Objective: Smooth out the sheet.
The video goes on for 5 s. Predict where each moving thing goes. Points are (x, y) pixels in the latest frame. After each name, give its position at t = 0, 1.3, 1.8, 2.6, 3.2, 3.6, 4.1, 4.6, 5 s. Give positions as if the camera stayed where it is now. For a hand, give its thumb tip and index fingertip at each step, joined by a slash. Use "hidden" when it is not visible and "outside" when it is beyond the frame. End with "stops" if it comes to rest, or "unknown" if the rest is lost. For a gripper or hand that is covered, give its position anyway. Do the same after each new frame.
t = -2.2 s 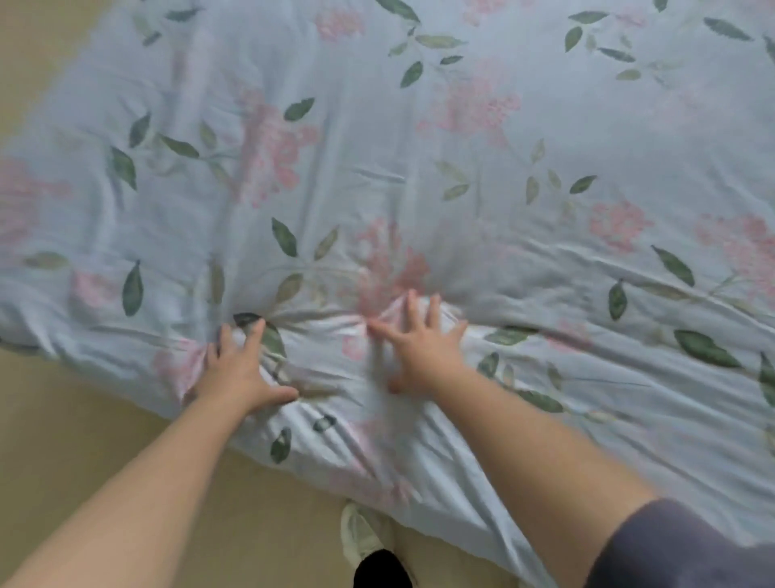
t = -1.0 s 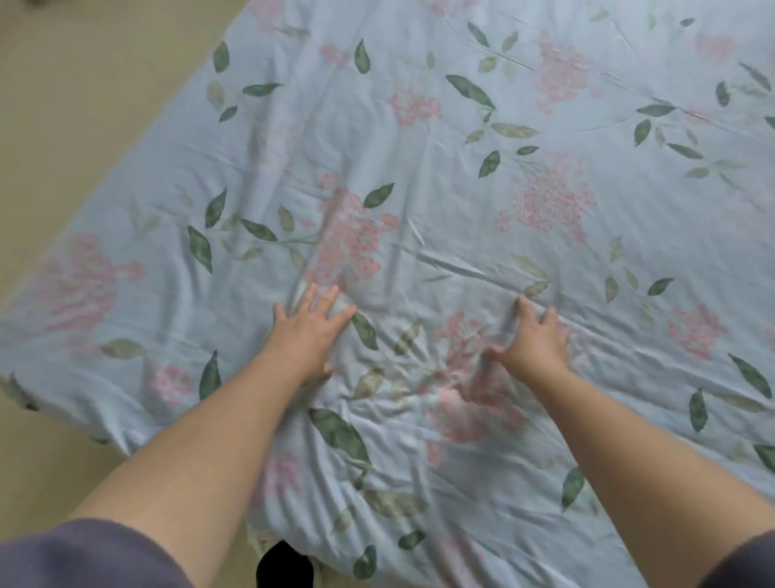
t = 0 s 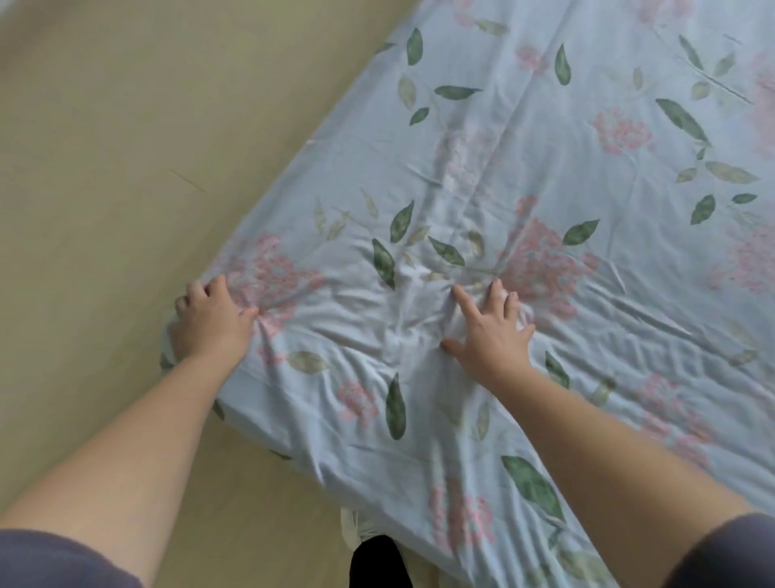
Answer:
light blue floral bed sheet: (521, 267) (559, 205) (583, 167) (636, 84) outside outside outside outside outside
left hand: (250, 306)/(219, 283) (232, 278)/(228, 263) (330, 223)/(343, 177) (461, 93)/(517, 49) outside outside outside outside outside
right hand: (442, 334)/(456, 283) (393, 305)/(388, 299) (388, 257)/(387, 228) (532, 178)/(605, 176) (464, 50)/(484, 40) (614, 39)/(685, 53) outside outside outside

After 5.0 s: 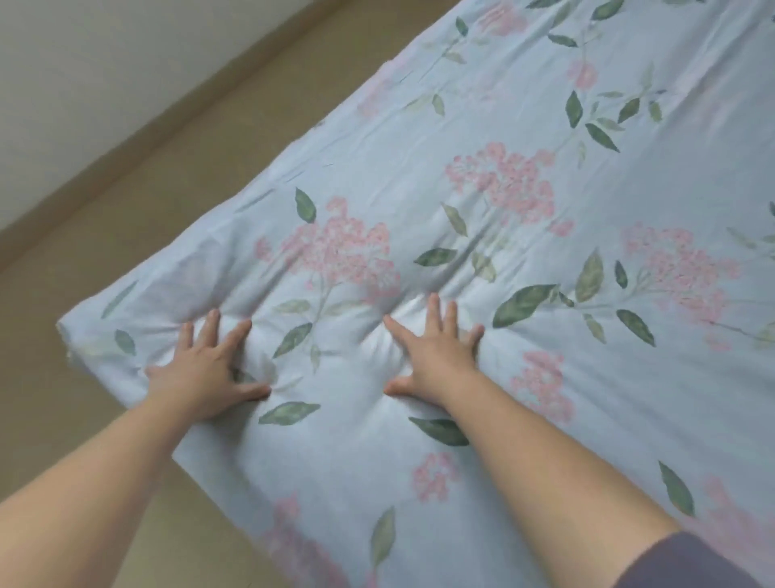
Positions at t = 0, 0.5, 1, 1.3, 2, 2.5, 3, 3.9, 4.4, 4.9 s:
light blue floral bed sheet: (509, 291) (560, 285) (444, 213) (440, 196) (566, 31) (632, 21) (623, 17) outside outside outside
left hand: (272, 388)/(246, 319) (225, 402)/(224, 385) (243, 298)/(259, 222) (111, 284)/(119, 275) (220, 93)/(246, 105) (378, 40)/(417, 16) outside outside outside outside
right hand: (385, 386)/(387, 315) (421, 419)/(418, 367) (343, 262)/(396, 208) (188, 349)/(191, 330) (321, 143)/(347, 130) (406, 127)/(460, 107) (430, 40)/(458, 31) (670, 22)/(722, 29) outside outside

